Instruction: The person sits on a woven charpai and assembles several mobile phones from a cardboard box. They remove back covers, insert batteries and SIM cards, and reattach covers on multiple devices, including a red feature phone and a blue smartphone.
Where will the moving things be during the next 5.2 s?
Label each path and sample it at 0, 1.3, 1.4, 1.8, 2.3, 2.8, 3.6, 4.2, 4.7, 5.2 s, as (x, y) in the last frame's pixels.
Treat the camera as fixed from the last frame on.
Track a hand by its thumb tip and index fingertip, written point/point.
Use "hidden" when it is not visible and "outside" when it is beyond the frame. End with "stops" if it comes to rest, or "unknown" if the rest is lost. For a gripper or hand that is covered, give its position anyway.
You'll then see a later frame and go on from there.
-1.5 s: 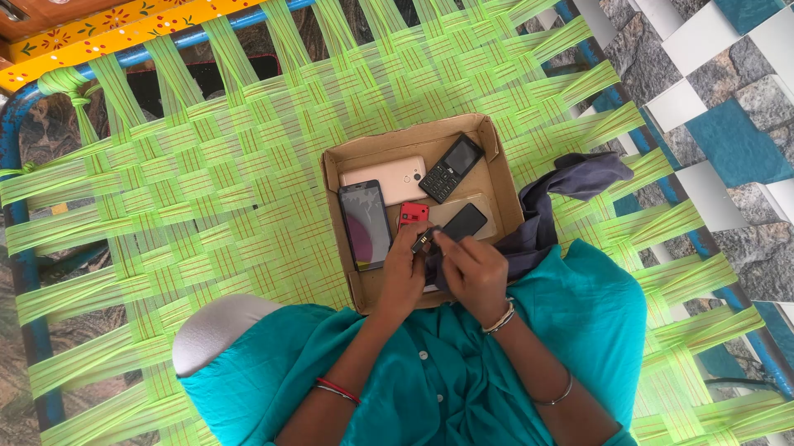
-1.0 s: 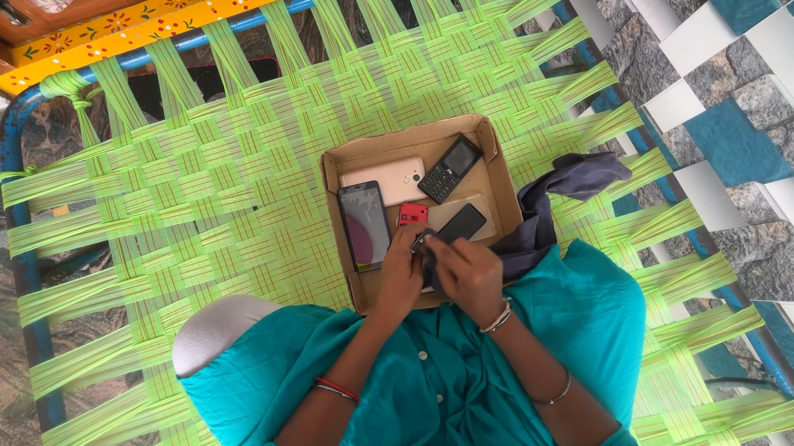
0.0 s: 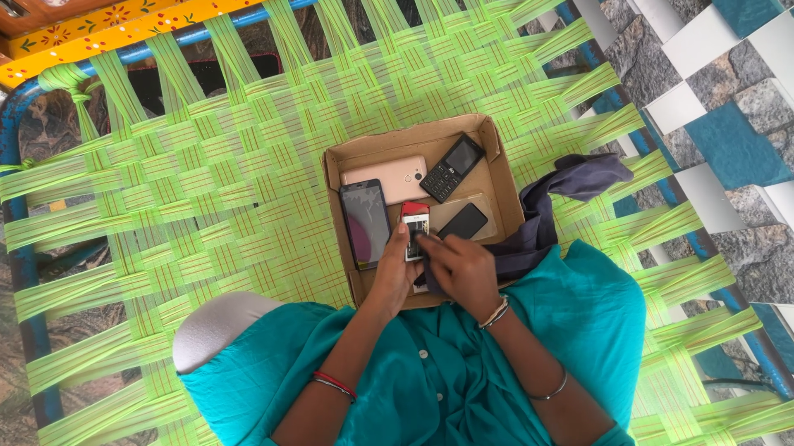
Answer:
black and white phone battery: (416, 237) (392, 230) (390, 230) (397, 238) (407, 243) (391, 232) (448, 243) (470, 216) (461, 214) (438, 243)
red feature phone: (414, 212) (414, 212) (414, 212) (414, 212) (414, 212) (414, 212) (414, 212) (424, 229) (425, 226) (416, 242)
left hand: (399, 223)/(424, 220) (389, 225)/(377, 219) (387, 222)/(375, 217) (382, 217)/(401, 216) (395, 221)/(411, 227) (384, 226)/(383, 210) (433, 249)/(440, 230) (432, 264)/(410, 212) (441, 246)/(419, 225) (431, 243)/(416, 225)
right hand: (435, 258)/(421, 236) (416, 272)/(398, 258) (425, 264)/(407, 251) (433, 269)/(416, 252) (468, 231)/(459, 218) (463, 257)/(477, 256) (445, 241)/(440, 231) (483, 222)/(475, 203) (480, 218)/(478, 216) (440, 244)/(451, 242)

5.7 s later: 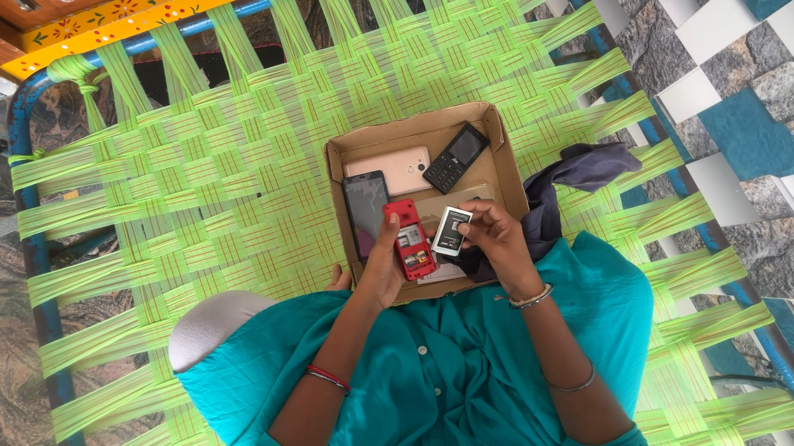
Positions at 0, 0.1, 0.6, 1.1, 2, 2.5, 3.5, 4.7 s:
black and white phone battery: (452, 232) (446, 235) (429, 249) (427, 247) (412, 247) (429, 250) (431, 242) (398, 236)
red feature phone: (408, 239) (417, 240) (423, 233) (424, 235) (410, 237) (428, 238) (426, 231) (397, 228)
left hand: (390, 215)/(410, 215) (395, 217)/(427, 224) (401, 219)/(430, 225) (401, 222)/(432, 229) (390, 221)/(422, 225) (416, 226)/(424, 215) (417, 229)/(422, 220) (391, 218)/(392, 210)
right hand: (463, 228)/(462, 209) (459, 231)/(455, 214) (441, 247)/(438, 232) (445, 244)/(442, 232) (425, 257)/(414, 234) (440, 236)/(435, 227) (441, 240)/(436, 229) (462, 224)/(462, 218)

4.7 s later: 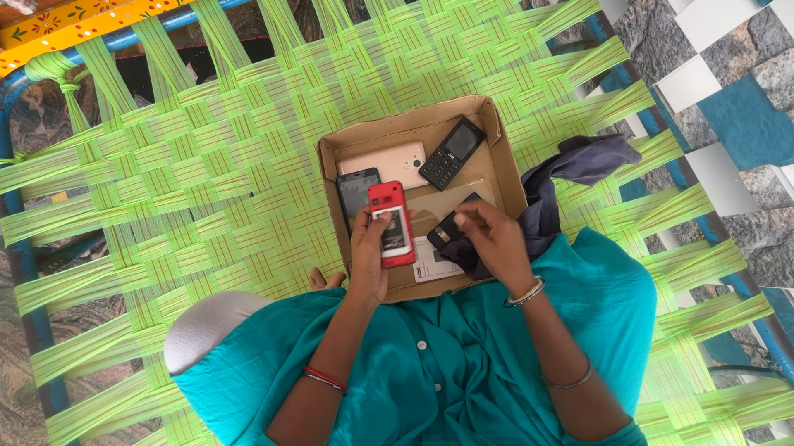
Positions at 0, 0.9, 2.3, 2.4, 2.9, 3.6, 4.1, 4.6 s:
black and white phone battery: (393, 232) (396, 234) (401, 255) (396, 259) (396, 257) hidden hidden hidden
red feature phone: (392, 224) (393, 226) (391, 243) (387, 244) (385, 243) (404, 244) (402, 240) (399, 240)
black phone back cover: (453, 225) (447, 242) (406, 221) (399, 220) (397, 222) (422, 245) (418, 243) (414, 241)
left hand: (385, 213)/(387, 206) (364, 213)/(396, 204) (399, 217)/(415, 197) (387, 211)/(412, 194) (384, 209)/(403, 195) (416, 225)/(433, 228) (440, 245)/(439, 234) (434, 242)/(432, 234)
right hand: (459, 219)/(458, 213) (461, 238)/(458, 205) (436, 237)/(435, 258) (456, 222)/(441, 234) (450, 253)/(449, 249) (435, 239)/(434, 230) (441, 243)/(444, 213) (462, 237)/(454, 238)

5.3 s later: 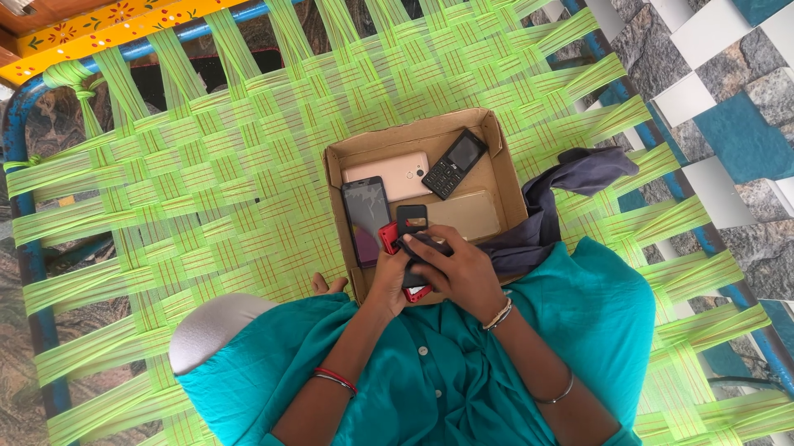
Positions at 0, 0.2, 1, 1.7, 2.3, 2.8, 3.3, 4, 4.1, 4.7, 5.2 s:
red feature phone: (396, 248) (399, 246) (398, 260) (394, 260) (408, 258) (411, 259) (409, 260) (408, 260) (404, 258) (400, 250) (396, 250)
left hand: (415, 237)/(422, 233) (417, 237)/(424, 228) (393, 226)/(416, 228) (385, 221)/(427, 233) (408, 231)/(430, 234) (414, 233)/(431, 233) (417, 231)/(432, 234) (416, 231)/(431, 229) (411, 228)/(421, 226) (407, 223)/(417, 220) (395, 222)/(406, 209)
right hand: (417, 271)/(409, 239) (434, 251)/(419, 225) (420, 264)/(410, 250) (419, 283)/(401, 261) (432, 263)/(419, 244) (437, 251)/(427, 234) (450, 239)/(444, 221) (448, 240)/(444, 229) (441, 257)/(434, 250) (429, 270)/(422, 256) (425, 264)/(425, 243)

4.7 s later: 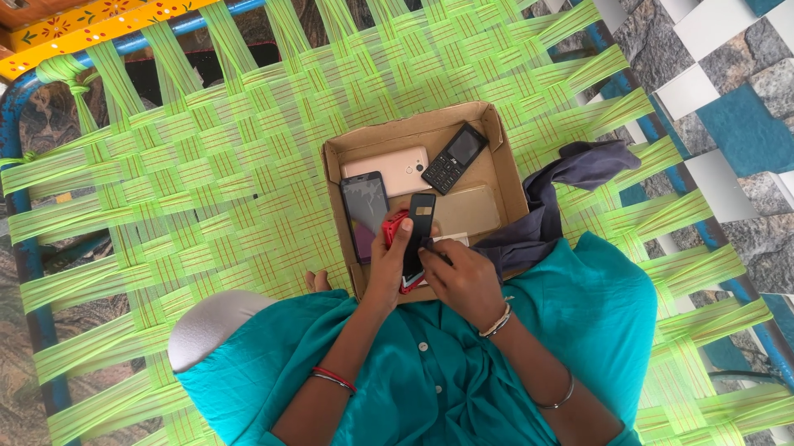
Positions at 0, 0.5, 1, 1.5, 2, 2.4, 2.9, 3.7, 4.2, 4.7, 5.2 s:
red feature phone: (399, 248) (395, 247) (395, 247) (393, 245) (392, 246) (394, 253) (393, 254) (408, 261) (410, 261) stops
black phone back cover: (417, 237) (411, 232) (414, 231) (409, 229) (408, 232) (410, 237) (409, 237) (418, 242) (423, 244) (428, 250) (430, 249)
left hand: (406, 220)/(417, 217) (394, 219)/(405, 206) (392, 217)/(413, 208) (389, 218)/(400, 202) (382, 219)/(400, 206) (388, 225)/(413, 221) (389, 221)/(414, 222) (401, 226)/(418, 225) (405, 226)/(430, 226) (416, 230)/(434, 229) (418, 232)/(433, 222)
right hand: (428, 268)/(421, 253) (425, 261)/(424, 240) (420, 276)/(416, 260) (414, 276)/(407, 266) (411, 282)/(401, 271) (411, 267)/(405, 255) (411, 284)/(396, 274) (429, 251)/(413, 234) (440, 248)/(420, 222) (445, 246)/(428, 218) (453, 243)/(442, 214)

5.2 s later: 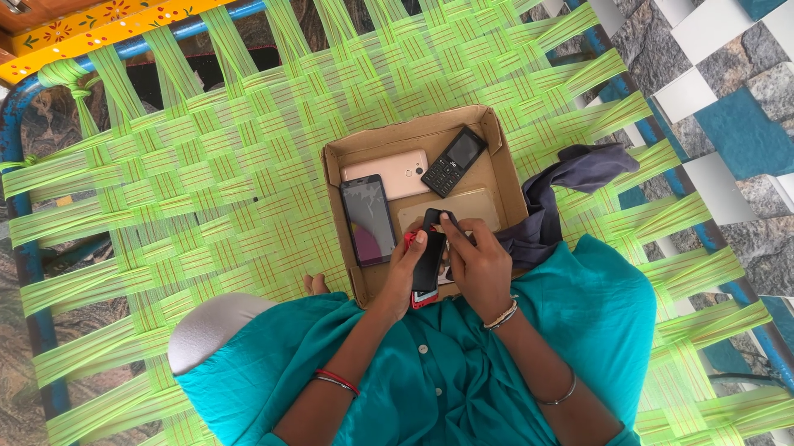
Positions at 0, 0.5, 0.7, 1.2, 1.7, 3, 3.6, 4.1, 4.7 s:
red feature phone: (416, 264) (416, 264) (414, 262) (412, 262) (410, 261) (382, 249) (392, 256) stops
black phone back cover: (431, 249) (431, 249) (429, 247) (426, 246) (423, 245) (389, 228) (402, 235) stops
left hand: (419, 232)/(433, 223) (419, 231)/(434, 219) (416, 229)/(434, 219) (415, 228)/(433, 220) (413, 227)/(429, 218) (365, 214)/(391, 211) (381, 220)/(411, 224) stops
right hand: (453, 243)/(443, 214) (456, 242)/(442, 215) (457, 235)/(442, 214) (450, 242)/(443, 230) (441, 248)/(437, 234) (416, 281)/(410, 269) (407, 289)/(398, 276) stops

